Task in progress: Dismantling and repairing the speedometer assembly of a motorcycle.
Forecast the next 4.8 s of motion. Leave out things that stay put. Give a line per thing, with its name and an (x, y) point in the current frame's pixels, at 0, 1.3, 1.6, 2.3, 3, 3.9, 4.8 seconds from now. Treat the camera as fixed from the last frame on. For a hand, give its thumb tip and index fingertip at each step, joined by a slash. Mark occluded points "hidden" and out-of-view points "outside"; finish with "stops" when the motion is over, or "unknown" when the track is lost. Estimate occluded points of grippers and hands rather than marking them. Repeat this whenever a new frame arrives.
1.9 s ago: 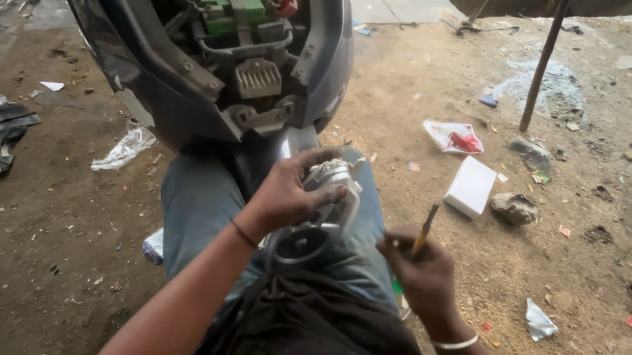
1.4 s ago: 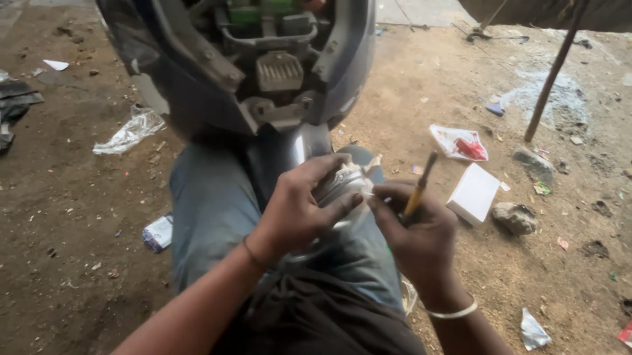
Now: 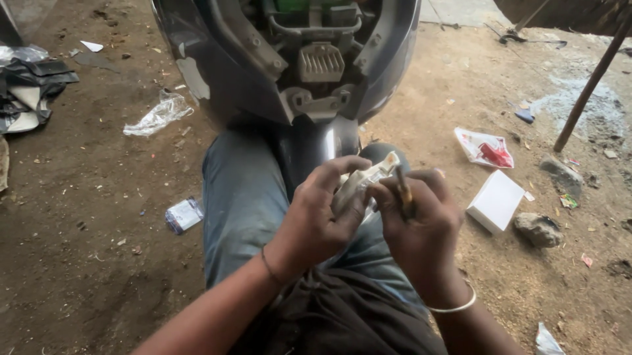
white and silver speedometer assembly: (352, 197) (368, 212) (367, 214) (370, 211) (371, 212) (368, 214) (370, 208)
green-handled screwdriver with yellow shaft: (407, 202) (415, 298) (420, 289) (438, 255) (446, 252) stops
left hand: (365, 196)/(364, 160) (376, 195)/(374, 177) (369, 192)/(371, 177) (375, 195)/(373, 179) (374, 194)/(372, 177) (369, 189)/(370, 174) (356, 197)/(371, 170)
right hand: (368, 188)/(380, 189) (408, 291)/(400, 273) unknown

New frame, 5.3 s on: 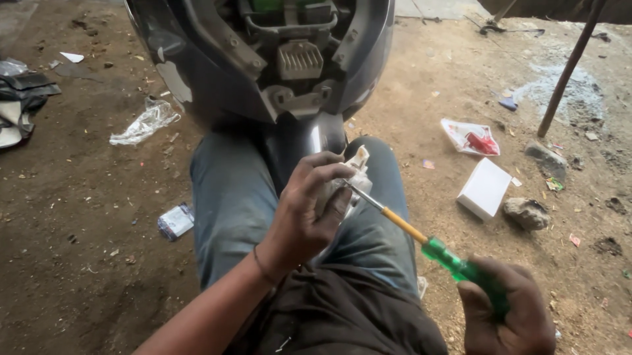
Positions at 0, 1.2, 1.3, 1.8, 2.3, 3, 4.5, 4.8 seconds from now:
green-handled screwdriver with yellow shaft: (425, 242) (425, 242) (426, 244) (430, 245) (426, 247) (426, 245) (422, 233) (413, 232)
left hand: (347, 193)/(351, 172) (351, 193)/(357, 182) (352, 193)/(358, 183) (354, 194)/(363, 184) (350, 187)/(356, 167) stops
right hand: (459, 283)/(478, 267) (456, 296)/(484, 271) (457, 290)/(487, 276) (468, 288)/(493, 273) (470, 285)/(491, 273) (466, 288)/(472, 263) (453, 275)/(469, 256) (462, 258)/(452, 262)

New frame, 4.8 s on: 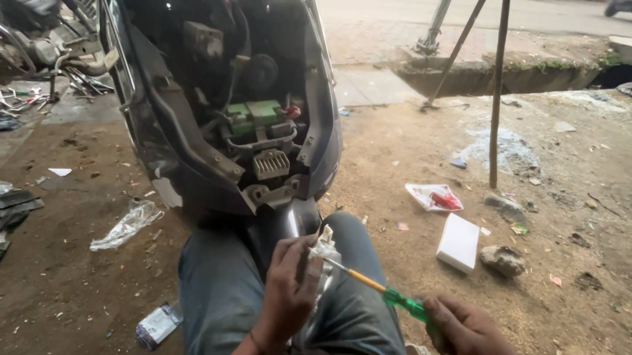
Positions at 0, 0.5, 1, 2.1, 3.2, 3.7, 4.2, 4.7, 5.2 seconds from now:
left hand: (315, 256)/(317, 241) (314, 258)/(318, 246) (319, 266)/(316, 241) (319, 266)/(318, 239) (323, 261)/(321, 240) (323, 261)/(322, 241) (332, 271)/(322, 238) (342, 269)/(324, 239) (341, 269)/(325, 240)
right hand: (431, 308)/(425, 314) (433, 304)/(424, 311) (436, 307)/(430, 317) (427, 317)/(429, 289) (420, 324)/(416, 296) (431, 319)/(422, 311) (434, 317)/(430, 326) (435, 319)/(435, 302) (435, 330)/(435, 310)

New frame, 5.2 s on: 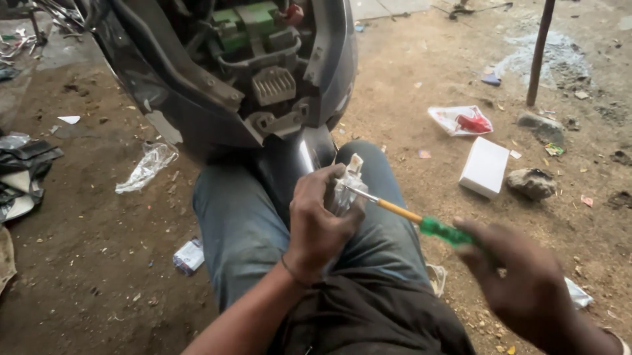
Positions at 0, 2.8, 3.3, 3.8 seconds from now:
white and silver speedometer assembly: (345, 195) hidden (372, 195) (376, 182)

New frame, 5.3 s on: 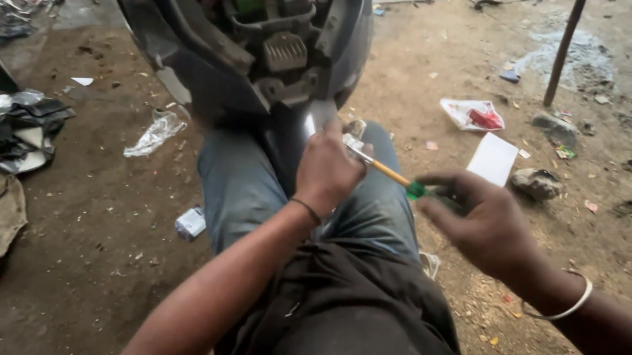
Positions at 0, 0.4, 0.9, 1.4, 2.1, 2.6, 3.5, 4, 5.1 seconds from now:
white and silver speedometer assembly: (354, 153) (347, 157) (348, 147) (347, 154) (341, 156) (336, 162) (322, 184) (261, 174) (285, 198)
green-handled screwdriver with yellow shaft: (408, 184) (401, 186) (401, 182) (399, 194) (397, 198) (390, 199) (405, 239) (300, 308) (339, 178)
left hand: (368, 146)/(347, 126) (365, 147)/(347, 130) (364, 147)/(344, 133) (362, 148)/(343, 134) (360, 152)/(339, 132) (356, 157)/(335, 138) (340, 149)/(318, 133) (216, 147)/(216, 140) (265, 209)/(262, 170)
right hand: (422, 201)/(416, 188) (411, 203)/(407, 186) (407, 204)/(407, 191) (407, 213)/(406, 196) (403, 217)/(404, 199) (399, 217)/(402, 204) (416, 267)/(409, 233) (310, 314)/(304, 306) (316, 206)/(312, 196)

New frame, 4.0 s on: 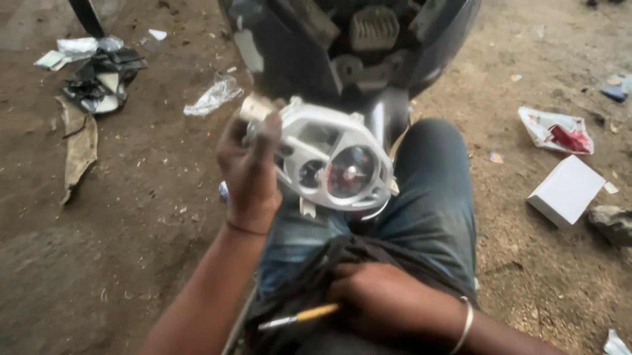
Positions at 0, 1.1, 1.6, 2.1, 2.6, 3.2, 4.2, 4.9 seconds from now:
white and silver speedometer assembly: (321, 160) (343, 192) (329, 211) (329, 213) (342, 206) (371, 210) stops
green-handled screwdriver with yellow shaft: (334, 309) (409, 181) (370, 184) (354, 179) (383, 200) (421, 233) (415, 297) (397, 279)
left hand: (280, 123)/(279, 114) (321, 200)/(322, 156) (326, 192)/(332, 177) (323, 194)/(327, 183) (336, 222)/(331, 191) (373, 244)/(361, 202) (358, 243)/(369, 224) (358, 246)/(370, 231)
right hand: (344, 317)/(338, 306) (376, 207)/(374, 195) (352, 199)/(346, 188) (336, 198)/(339, 184) (357, 217)/(363, 205) (380, 226)/(390, 222) (419, 307)/(411, 277) (416, 307)/(403, 274)

